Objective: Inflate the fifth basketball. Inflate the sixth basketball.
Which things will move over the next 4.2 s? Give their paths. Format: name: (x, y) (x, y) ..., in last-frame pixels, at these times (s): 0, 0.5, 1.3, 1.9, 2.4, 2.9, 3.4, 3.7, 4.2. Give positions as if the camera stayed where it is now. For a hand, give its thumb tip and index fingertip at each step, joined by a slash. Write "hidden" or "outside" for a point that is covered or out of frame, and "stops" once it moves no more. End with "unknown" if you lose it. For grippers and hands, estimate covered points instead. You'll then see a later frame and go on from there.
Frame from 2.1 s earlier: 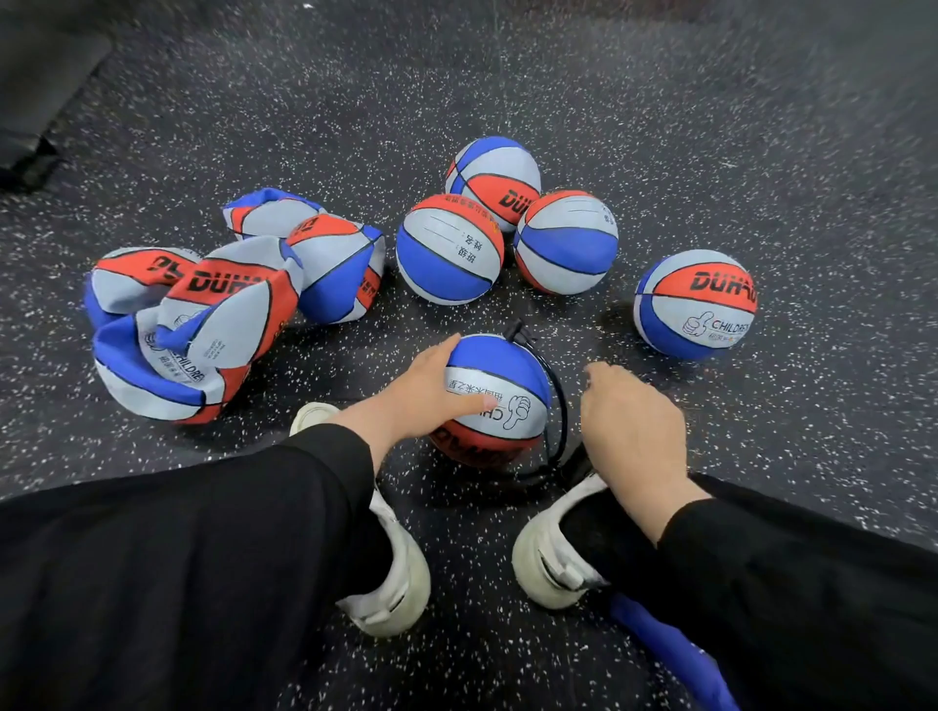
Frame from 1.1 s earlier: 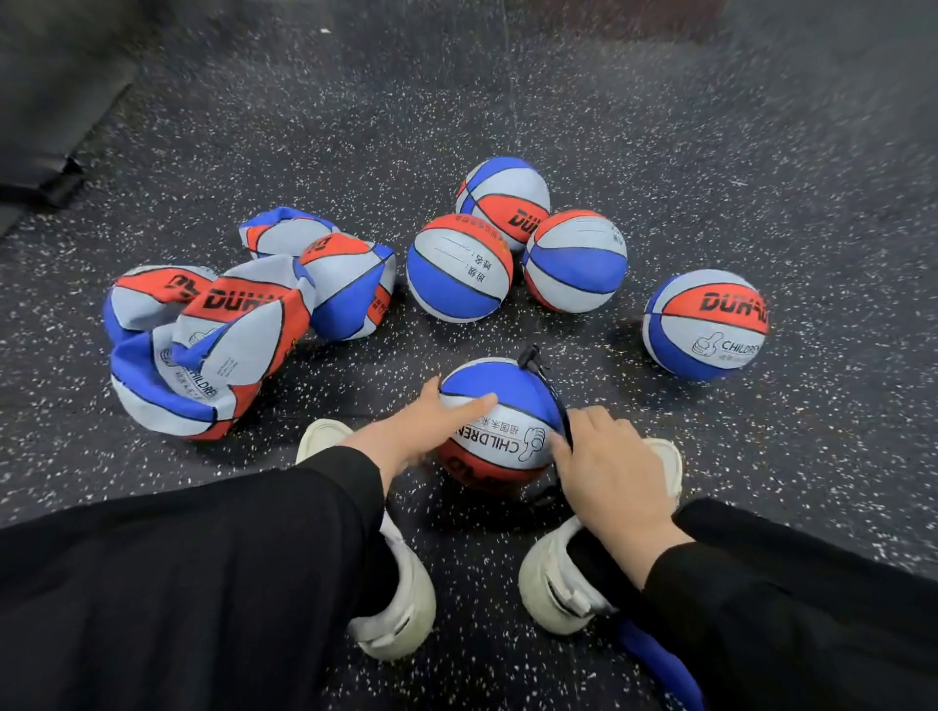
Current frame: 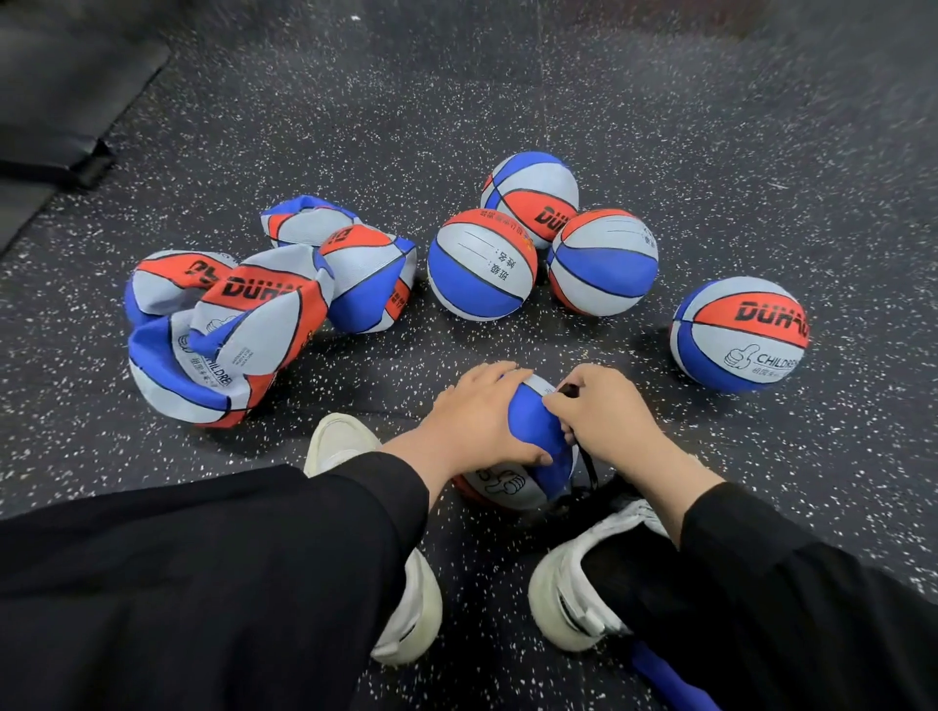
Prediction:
red, white and blue basketball: (513, 444) (487, 416) (575, 332) (586, 328) stops
red, white and blue basketball: (264, 314) (264, 314) (264, 314) (264, 314) (258, 294) (346, 278) (497, 300) (512, 320) (517, 336)
black hand pump with hose: (601, 498) (625, 484) (625, 478) (624, 480) (588, 492) (593, 501) (615, 496) stops
left hand: (550, 458)/(527, 367) (485, 389)/(438, 360) (545, 365)/(526, 322) (518, 344)/(513, 318) (336, 312)/(305, 280) (380, 281)/(368, 272) (484, 357)/(506, 346) (465, 376)/(498, 374) (469, 387)/(509, 379)
right hand: (554, 404)/(560, 409) (561, 349)/(565, 365) (644, 300)/(618, 332) (584, 312)/(603, 321) (512, 369)/(522, 341) (513, 363)/(519, 347) (619, 349)/(613, 358) (601, 329)/(608, 363) (586, 345)/(594, 364)

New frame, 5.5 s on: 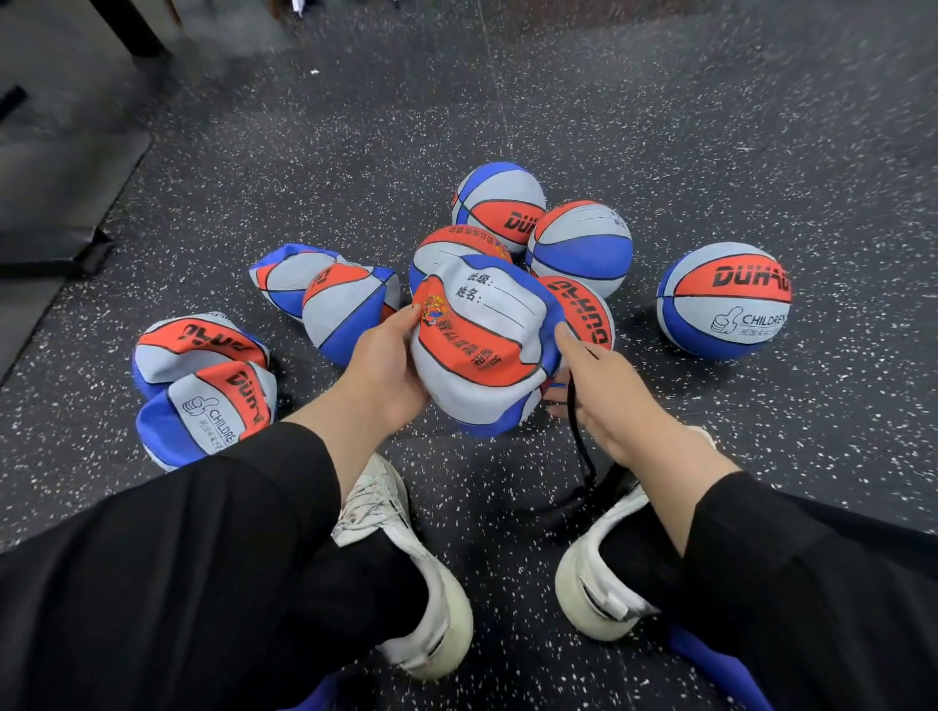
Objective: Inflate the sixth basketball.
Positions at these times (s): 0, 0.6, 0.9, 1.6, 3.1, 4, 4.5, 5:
red, white and blue basketball: (485, 344) (499, 367) (500, 375) (514, 406) (501, 377) (494, 377) (487, 436) (484, 442)
left hand: (423, 308)/(437, 299) (457, 347)/(461, 345) (458, 373)/(474, 379) (514, 367)/(491, 366) (445, 347)/(496, 367) (452, 377)/(454, 357) (447, 429)/(460, 427) (450, 424)/(456, 424)
right hand: (554, 325)/(534, 357) (564, 322)/(547, 363) (554, 323)/(548, 370) (540, 341)/(540, 364) (538, 376)/(552, 373) (556, 354)/(571, 375) (525, 372)/(539, 372) (520, 371)/(526, 378)

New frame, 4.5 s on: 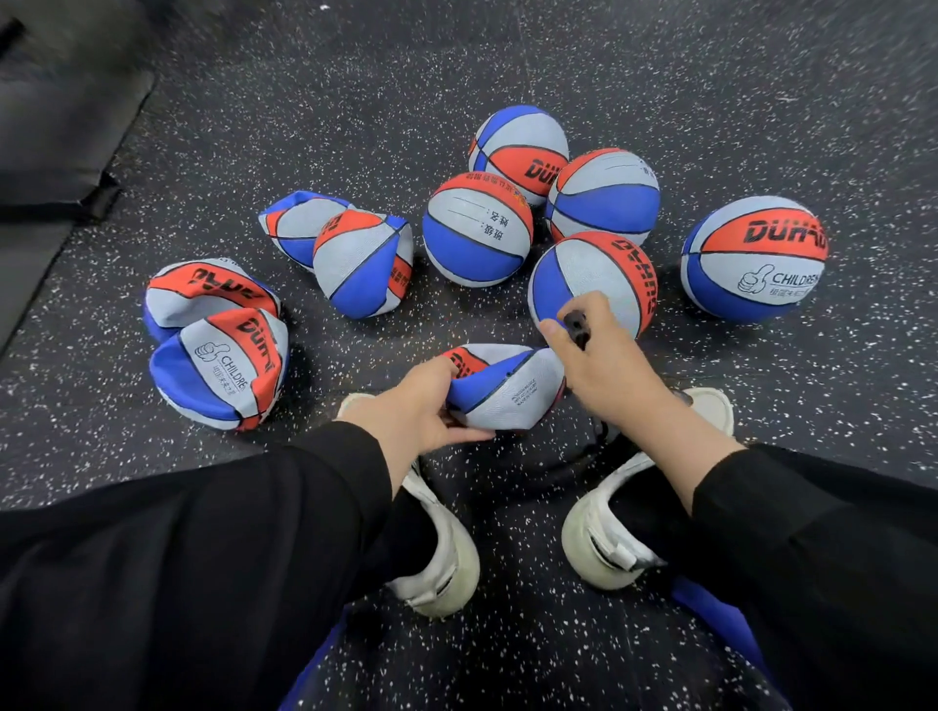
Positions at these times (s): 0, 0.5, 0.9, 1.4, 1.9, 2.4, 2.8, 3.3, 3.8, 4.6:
red, white and blue basketball: (501, 386) (500, 392) (494, 390) (487, 375) (495, 377) (495, 380) (495, 385) (501, 387) (517, 374) (517, 377)
black hand pump with hose: (608, 457) (605, 456) (615, 447) (623, 432) (623, 436) (624, 437) (625, 438) (622, 436) (621, 441) (629, 444)
left hand: (460, 380)/(473, 379) (463, 375)/(469, 376) (456, 368)/(469, 376) (452, 328)/(444, 344) (514, 381)/(471, 378) (512, 383)/(475, 379) (514, 387)/(491, 380) (496, 359)/(491, 379) (498, 327)/(493, 357) (489, 350)/(492, 339)
right hand: (544, 321)/(558, 322) (539, 320)/(544, 328) (516, 314)/(517, 362) (509, 321)/(513, 365) (542, 330)/(533, 347) (523, 314)/(535, 361) (516, 328)/(534, 360) (512, 351)/(529, 342) (544, 314)/(547, 335) (607, 417)/(626, 393)

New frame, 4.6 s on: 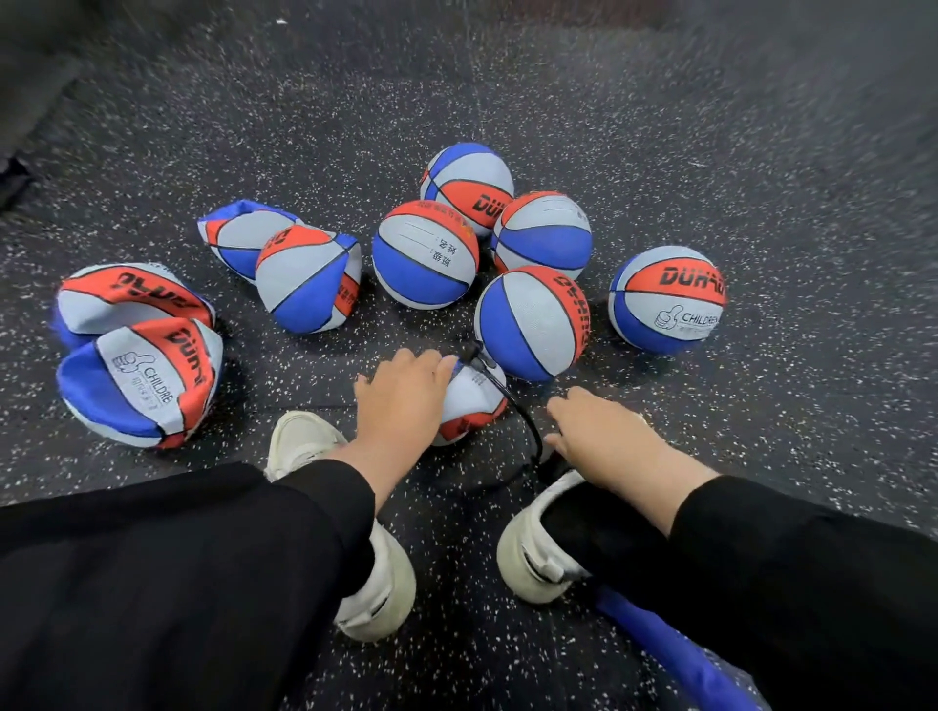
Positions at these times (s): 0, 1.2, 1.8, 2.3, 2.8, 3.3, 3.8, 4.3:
black hand pump with hose: (558, 462) (582, 421) (561, 439) (545, 464) (574, 430) (560, 443) (546, 463) (569, 427)
left hand: (433, 371)/(436, 360) (463, 422)/(428, 362) stops
right hand: (540, 436)/(557, 415) (583, 328)/(610, 354) (573, 366)/(567, 366) (564, 442)/(560, 458) (603, 336)/(591, 336) (571, 369)/(560, 358) (567, 432)/(560, 441) (592, 322)/(577, 317)

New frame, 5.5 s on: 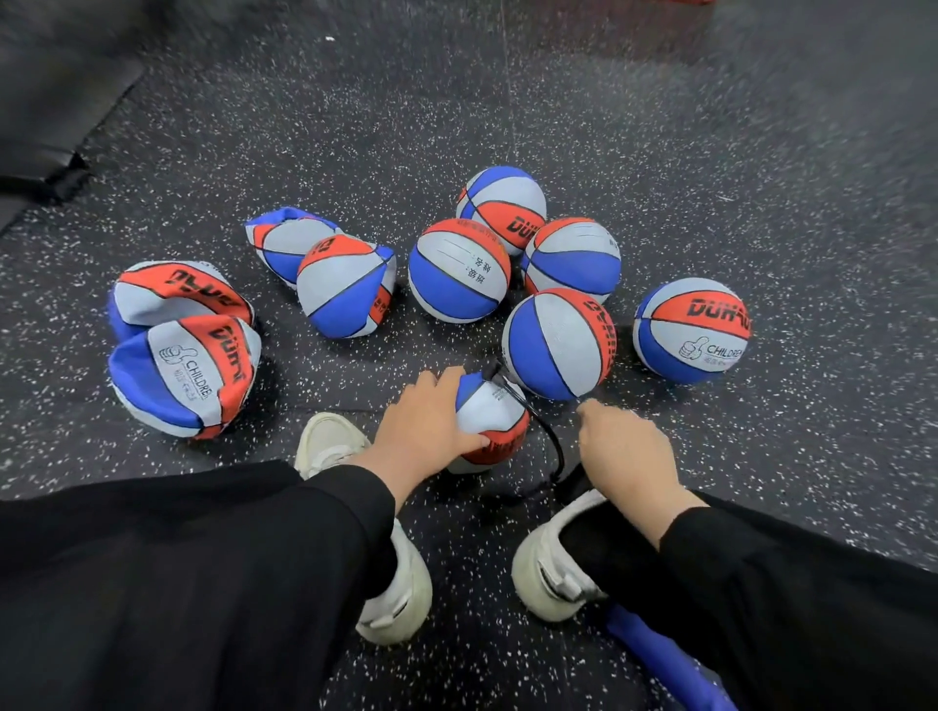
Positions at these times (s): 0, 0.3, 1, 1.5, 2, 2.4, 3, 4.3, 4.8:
black hand pump with hose: (575, 476) (601, 446) (601, 443) (556, 478) (600, 451) (575, 481) (593, 451) (570, 482) (598, 447)
right hand: (594, 417)/(588, 420) (624, 342)/(615, 345) (617, 334)/(598, 323) (570, 443)/(564, 440) (578, 339)/(599, 358) (565, 395)/(580, 432) (591, 348)/(618, 382) (574, 419)/(578, 446) (594, 331)/(614, 349)

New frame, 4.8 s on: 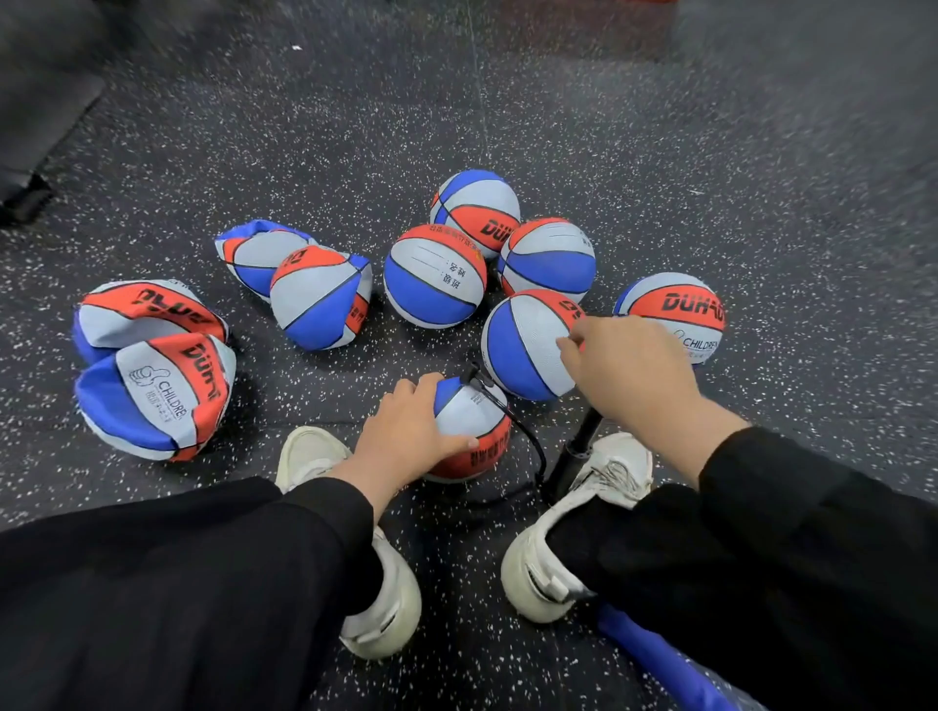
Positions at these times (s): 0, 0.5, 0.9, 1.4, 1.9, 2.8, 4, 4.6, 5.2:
black hand pump with hose: (576, 447) (553, 481) (569, 461) (561, 470) (548, 485) (552, 484) (562, 468) (567, 465) (551, 485)
right hand: (566, 332)/(587, 348) (554, 412)/(565, 422) (571, 361)/(593, 379) (553, 385)/(569, 400) (563, 451)/(569, 454) (567, 467)/(571, 466) (559, 385)/(580, 400) (543, 370)/(576, 407) (539, 432)/(566, 448)

